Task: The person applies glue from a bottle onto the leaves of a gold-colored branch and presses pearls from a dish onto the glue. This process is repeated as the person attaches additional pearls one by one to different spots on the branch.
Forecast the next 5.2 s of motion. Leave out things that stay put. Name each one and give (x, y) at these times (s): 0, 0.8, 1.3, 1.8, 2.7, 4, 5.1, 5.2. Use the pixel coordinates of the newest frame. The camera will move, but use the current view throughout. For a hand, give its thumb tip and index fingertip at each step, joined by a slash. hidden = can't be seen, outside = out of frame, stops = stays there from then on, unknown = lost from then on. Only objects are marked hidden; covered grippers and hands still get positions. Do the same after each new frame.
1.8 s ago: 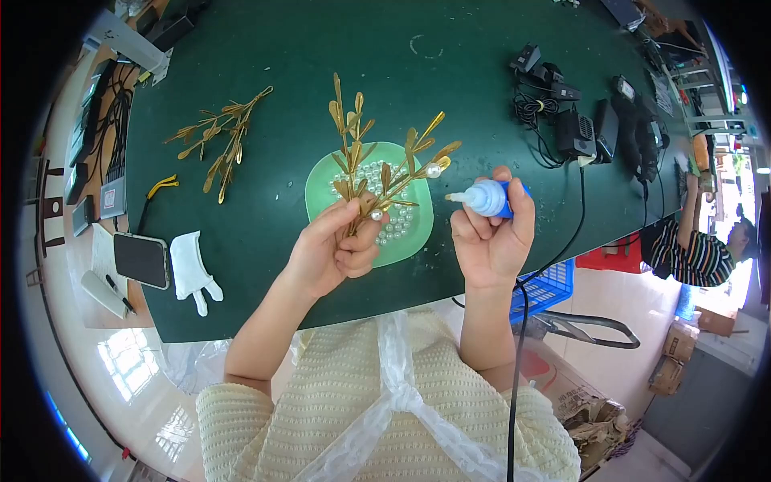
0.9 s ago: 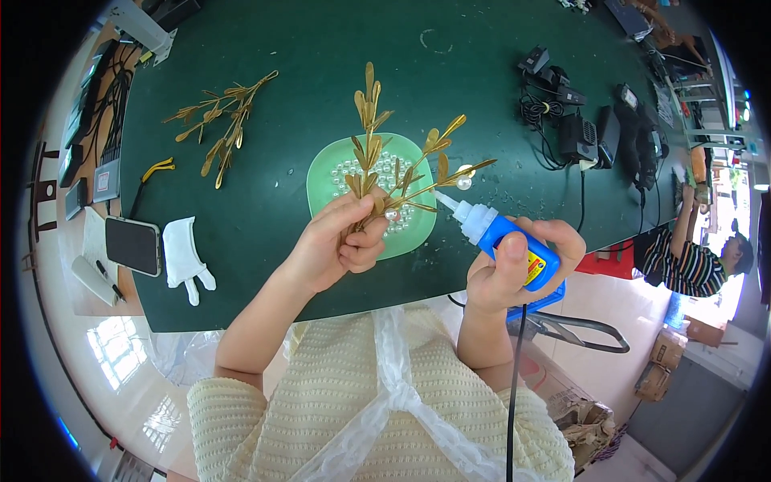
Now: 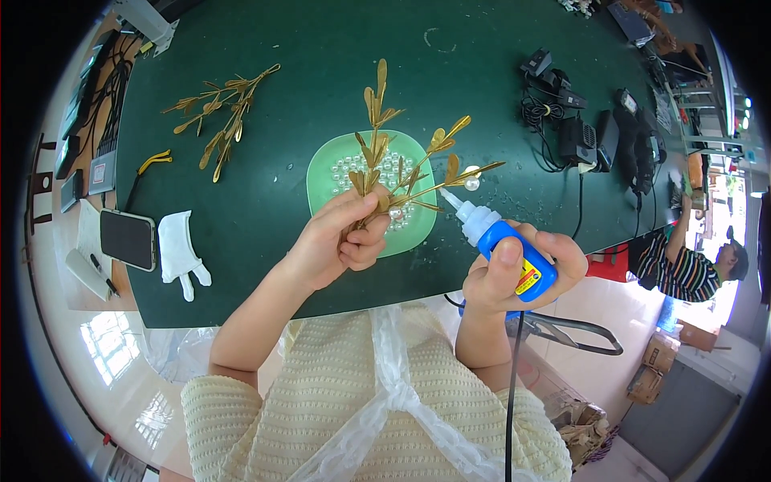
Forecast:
blue glue bottle: (506, 249) (499, 255) (497, 260) (501, 257) (504, 259) (543, 209) (478, 150) (478, 150)
right hand: (509, 243)/(549, 240) (496, 247)/(544, 245) (491, 250)/(535, 254) (498, 248)/(539, 250) (498, 252)/(542, 248) (573, 222)/(557, 200) (478, 171)/(514, 151) (478, 179)/(508, 160)

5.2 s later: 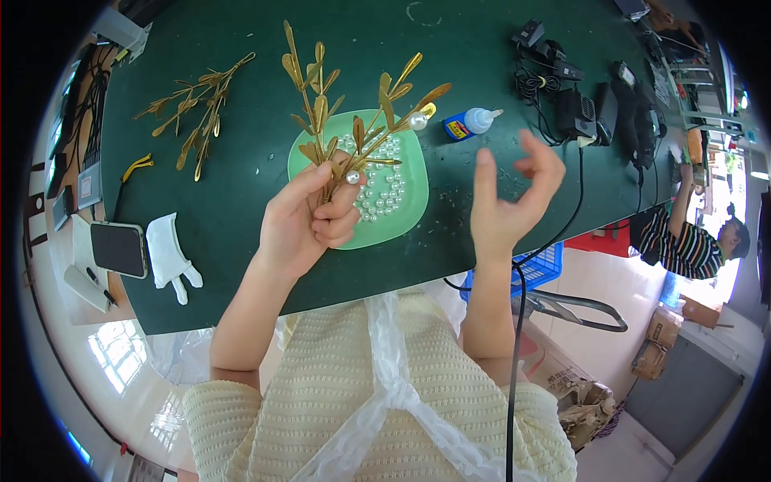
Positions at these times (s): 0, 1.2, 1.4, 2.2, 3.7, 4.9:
gold leafy branch with pearls: hidden (350, 142) (350, 142) (367, 150) stops
white pearl: hidden (415, 175) (429, 166) (435, 168) (431, 172) (426, 179)
right hand: (471, 156)/(503, 134) (417, 186)/(418, 167) (430, 175)/(427, 159) (438, 181)/(434, 159) (431, 191)/(434, 160) (429, 194)/(429, 173)

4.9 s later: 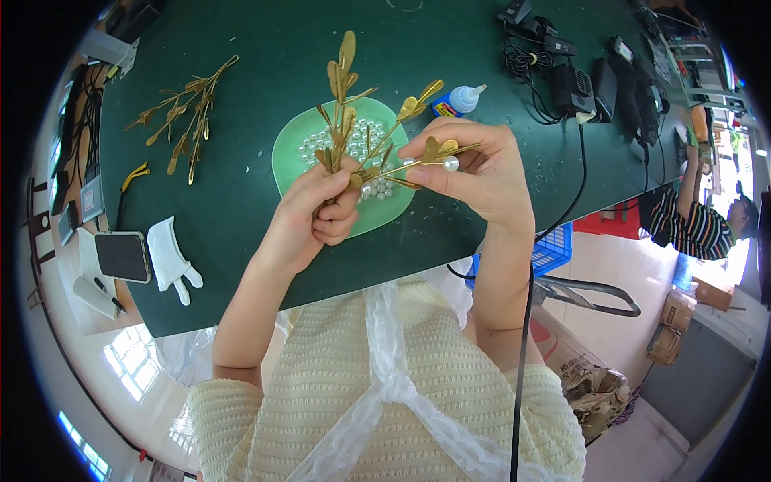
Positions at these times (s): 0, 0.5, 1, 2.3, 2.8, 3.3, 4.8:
gold leafy branch with pearls: (352, 142) (352, 144) (348, 143) (339, 144) (336, 169) (339, 167) (314, 139)
white pearl: (408, 161) (396, 163) (388, 164) hidden (333, 221) (337, 216) (297, 155)
left hand: (340, 171)/(351, 181) (330, 168)/(356, 176) (329, 170)/(355, 185) (304, 176)/(343, 205) (312, 191)/(332, 210) (316, 183)/(350, 199) (300, 171)/(327, 206)
right hand: (413, 177)/(411, 155) (409, 179)/(405, 155) (404, 181)/(403, 157) (452, 180)/(444, 167) (437, 205)/(430, 192) (397, 228)/(387, 208) (443, 107)/(455, 95)

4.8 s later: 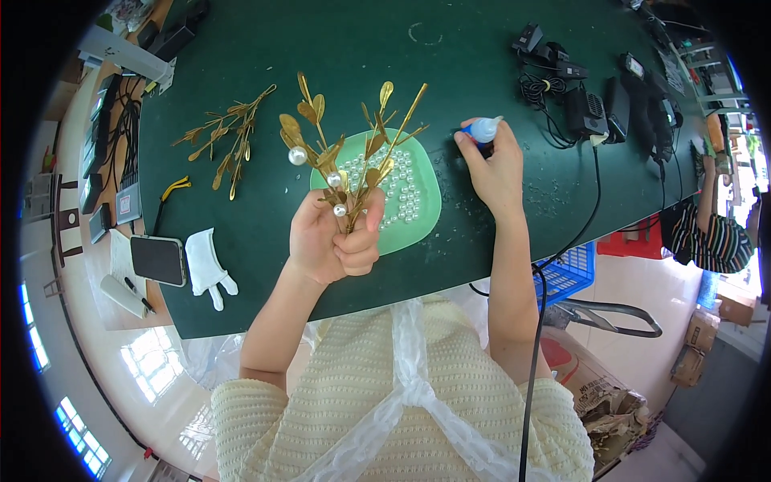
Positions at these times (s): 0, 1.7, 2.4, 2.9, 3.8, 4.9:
gold leafy branch with pearls: (349, 166) (373, 172) (368, 173) (374, 178) hidden hidden
blue glue bottle: (478, 133) (513, 219) (505, 233) (499, 242) (490, 238) (496, 236)
white pearl: (334, 180) (368, 190) (359, 184) (369, 193) hidden hidden
left hand: (336, 194)/(360, 226) (352, 182)/(363, 239) (345, 178)/(358, 244) (352, 181)/(361, 244) unknown
right hand: (464, 137)/(474, 125) (523, 202)/(524, 190) (512, 233)/(527, 209) (516, 245)/(544, 218) (508, 235)/(550, 224) (514, 229)/(552, 220)

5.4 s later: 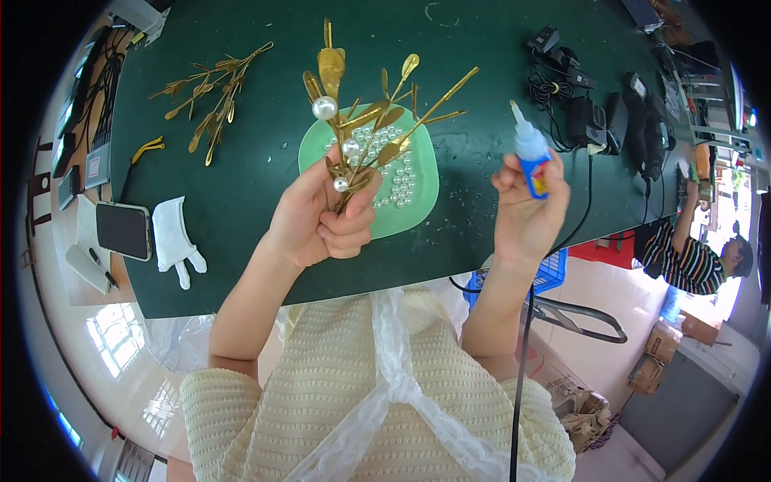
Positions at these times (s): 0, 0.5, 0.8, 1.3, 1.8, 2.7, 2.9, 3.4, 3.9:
gold leafy branch with pearls: (360, 133) (360, 128) (359, 128) (359, 127) (357, 126) (363, 128) (364, 128) (384, 151) (387, 154)
blue glue bottle: (534, 159) (483, 141) (485, 138) (480, 125) (474, 127) stops
white pearl: (351, 147) (352, 141) (350, 142) (350, 140) (348, 137) (355, 141) (357, 142) (396, 176) (404, 183)
white pearl: hidden hidden hidden hidden hidden hidden (389, 192) (446, 167) hidden
right hand: (559, 165)/(537, 147) (490, 148)/(488, 123) (501, 154)/(487, 123) (472, 140)/(483, 112) (459, 138)/(480, 121) (396, 210)/(397, 199) (402, 203)/(405, 193) (445, 174)/(444, 160) (442, 179)/(440, 160)

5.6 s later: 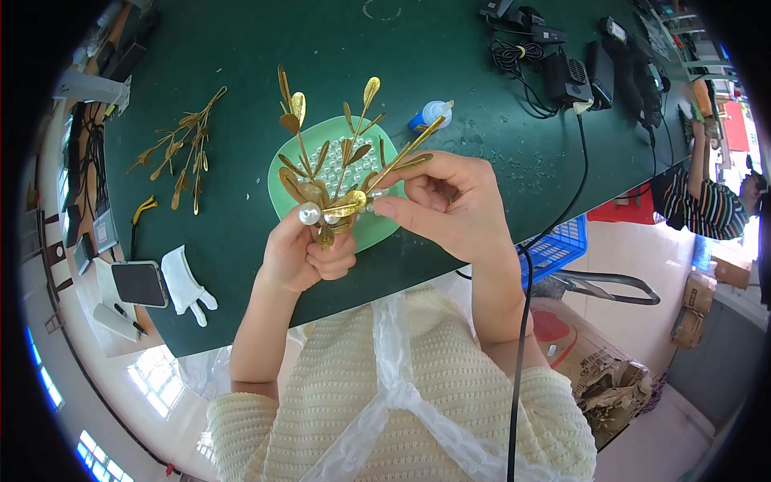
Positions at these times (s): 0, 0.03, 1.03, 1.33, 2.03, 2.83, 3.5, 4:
gold leafy branch with pearls: (335, 181) (335, 180) (335, 183) (336, 186) (340, 191) (339, 162) (331, 151) (327, 144)
blue glue bottle: (430, 118) (430, 118) (430, 118) (430, 118) (430, 118) (430, 118) (430, 118) (432, 184)
white pearl: (331, 217) (331, 217) (332, 221) (337, 228) (348, 244) (319, 148) (292, 125) (286, 120)
white pearl: (376, 196) (376, 196) (377, 200) (382, 204) (385, 215) (378, 176) (339, 158) (327, 148)
left hand: (310, 200)/(331, 244) (310, 200)/(331, 244) (310, 204)/(334, 244) (309, 204)/(354, 228) (308, 207)/(339, 245) (299, 185)/(364, 219) (317, 190)/(344, 228) (310, 184)/(340, 225)
right hand: (387, 208)/(385, 186) (387, 208)/(385, 186) (459, 170)/(448, 160) (459, 180)/(449, 169) (449, 198)/(449, 176) (435, 152)/(444, 144) (475, 155)/(497, 118) (461, 188)/(433, 171)

